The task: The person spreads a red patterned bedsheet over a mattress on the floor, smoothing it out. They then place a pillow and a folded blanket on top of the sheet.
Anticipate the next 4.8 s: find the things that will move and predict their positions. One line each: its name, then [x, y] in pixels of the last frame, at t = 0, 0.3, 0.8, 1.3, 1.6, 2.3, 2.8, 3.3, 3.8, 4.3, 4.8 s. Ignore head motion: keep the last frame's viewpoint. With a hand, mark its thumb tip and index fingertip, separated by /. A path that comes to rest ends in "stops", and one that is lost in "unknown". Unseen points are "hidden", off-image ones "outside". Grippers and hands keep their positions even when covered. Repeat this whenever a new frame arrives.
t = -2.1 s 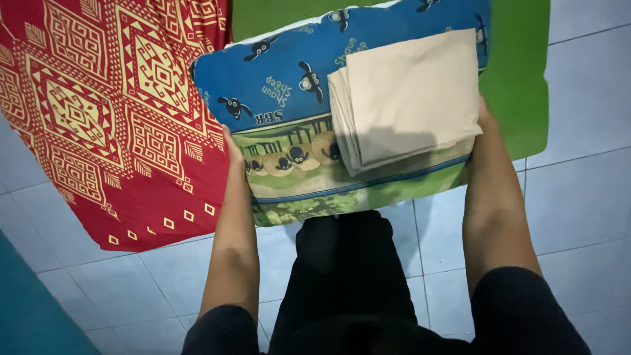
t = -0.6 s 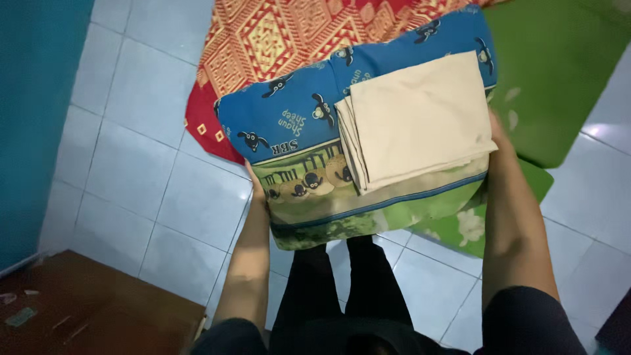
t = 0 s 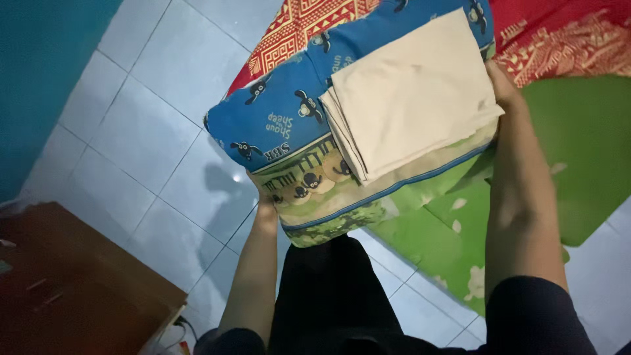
stack of pillows (blue-green sheep print) with folded cream blanket: [355, 118] [290, 71] [244, 37] [239, 50] [217, 36] stops
red bedsheet with gold geometric pattern: [315, 20] [315, 20] [315, 20] [315, 20] [356, 75] [350, 88] [348, 82] [350, 77] [340, 87] [355, 95] [359, 97]
left hand: [249, 159]/[267, 148] [215, 136]/[233, 123] [197, 118]/[216, 105] [206, 117]/[222, 120] [265, 144]/[267, 150] [339, 129]/[344, 113] [335, 130]/[338, 129] [365, 130]/[369, 118] [365, 138]/[363, 131] [399, 192]/[402, 182] [355, 173]/[362, 157]
right hand: [482, 58]/[470, 67] outside/[394, 6] outside unknown

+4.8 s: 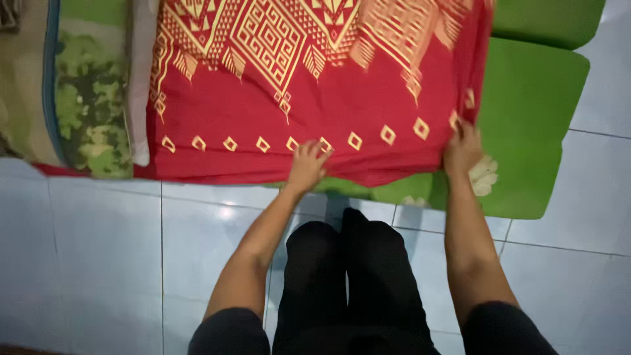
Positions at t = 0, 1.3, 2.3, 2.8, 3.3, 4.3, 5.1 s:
red bedsheet with gold geometric pattern: [306, 69] [329, 55] [351, 62] [374, 79] [340, 158] [307, 176] [335, 187]
left hand: [331, 169]/[334, 146] [334, 136]/[325, 104] [369, 193]/[377, 181] [353, 132]/[352, 127] [337, 144]/[337, 139] [287, 155]/[283, 142] [326, 202]/[325, 187]
right hand: [453, 132]/[456, 122] [517, 112]/[510, 113] [457, 191]/[467, 190] [519, 137]/[526, 131] [454, 182]/[478, 174] [363, 211]/[373, 196] [472, 220]/[501, 236]

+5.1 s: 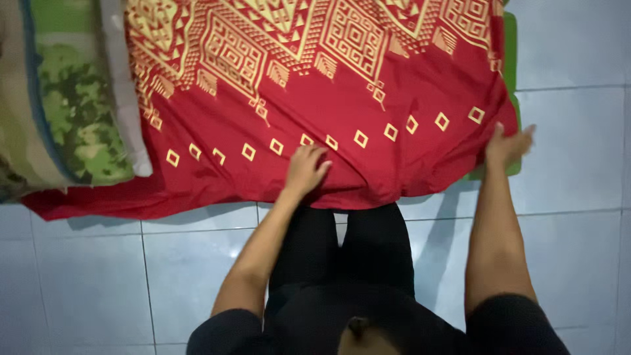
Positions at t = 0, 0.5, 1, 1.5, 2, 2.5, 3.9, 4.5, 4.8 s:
red bedsheet with gold geometric pattern: [306, 84] [268, 73] [295, 68] [290, 42] [316, 67] [309, 45] [317, 30] [322, 52] [317, 79]
left hand: [330, 162]/[323, 148] [409, 146]/[391, 116] [322, 173]/[329, 149] [257, 99]/[251, 77] [312, 162]/[323, 144] [326, 170]/[320, 148] [371, 162]/[360, 148] [368, 176]/[377, 157] [376, 200]/[375, 191]
right hand: [494, 120]/[535, 119] [407, 90]/[406, 83] [504, 111]/[516, 111] [446, 47]/[442, 57] [518, 120]/[516, 113] [423, 142]/[423, 113] [457, 135]/[453, 116] [477, 150]/[487, 142] [452, 197]/[446, 166]

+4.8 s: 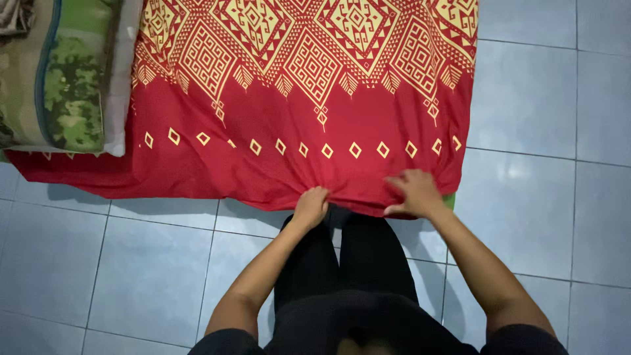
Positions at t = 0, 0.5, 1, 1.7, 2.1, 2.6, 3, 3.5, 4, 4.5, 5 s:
red bedsheet with gold geometric pattern: [291, 84] [290, 78] [293, 103] [280, 96] [280, 92] [276, 105] [282, 110] [282, 95] [283, 98] [270, 118] [274, 116]
left hand: [328, 200]/[329, 192] [309, 154]/[307, 151] [321, 206]/[332, 192] [331, 215]/[325, 205] [307, 190]/[308, 183] [294, 195]/[301, 173] [309, 222]/[314, 211] [317, 227]/[315, 224] [340, 184]/[341, 173] [221, 174]/[205, 172] [209, 185]/[207, 188]
right hand: [389, 212]/[393, 183] [395, 148]/[398, 143] [423, 188]/[433, 194] [380, 213]/[375, 193] [390, 186]/[390, 176] [431, 175]/[428, 168] [444, 214]/[439, 205] [440, 236]/[437, 230] [436, 223]/[435, 214] [328, 204]/[332, 190] [327, 204]/[328, 201]

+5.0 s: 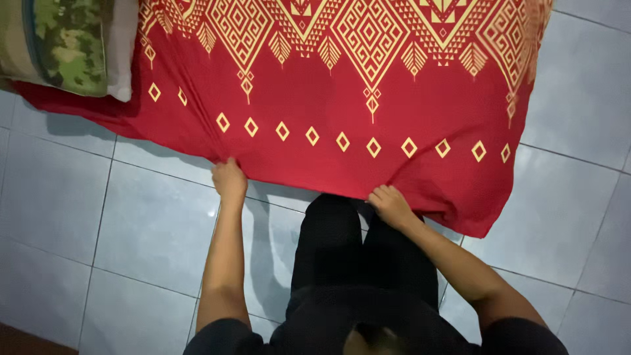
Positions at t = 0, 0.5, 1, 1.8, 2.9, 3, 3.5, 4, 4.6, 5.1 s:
red bedsheet with gold geometric pattern: [320, 84] [326, 71] [334, 61] [328, 64] [334, 56] [338, 58] [346, 62] [343, 66] [342, 68] [343, 55]
left hand: [235, 159]/[232, 161] [347, 173]/[349, 157] [375, 179]/[376, 167] [406, 183]/[409, 158] [459, 161]/[461, 162] [452, 162]/[453, 164] [451, 218]/[453, 208] [390, 196]/[387, 187] [456, 166]/[447, 145] [456, 159]/[452, 149]
right hand: [370, 202]/[371, 198] [405, 165]/[409, 156] [482, 139]/[496, 133] [552, 150]/[540, 156] [490, 175]/[499, 173] [508, 173]/[514, 171] [528, 182]/[525, 175] [510, 224]/[505, 221] [505, 174]/[497, 174] [522, 130]/[511, 124]

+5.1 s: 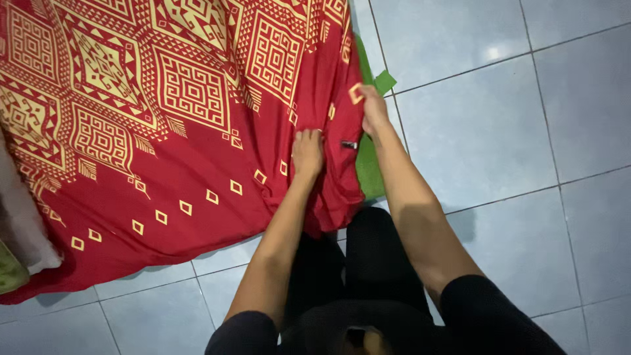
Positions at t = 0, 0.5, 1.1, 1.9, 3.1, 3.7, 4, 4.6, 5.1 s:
red bedsheet with gold geometric pattern: [182, 118] [196, 114] [208, 119] [217, 124] [189, 132] [192, 149] [191, 147] [185, 132] [184, 143]
left hand: [327, 138]/[320, 132] [355, 159]/[353, 154] [364, 203]/[356, 184] [350, 170]/[349, 160] [265, 175]/[260, 170] [262, 233]/[265, 226] [269, 235]/[267, 225] [237, 186]/[232, 186] [202, 218]/[191, 211]
right hand: [360, 86]/[352, 86] [409, 106]/[405, 108] [421, 144]/[401, 140] [404, 159]/[394, 157] [385, 134]/[389, 136] [357, 206]/[353, 200] [358, 211]/[359, 201] [399, 116]/[402, 116] [317, 173]/[319, 169]

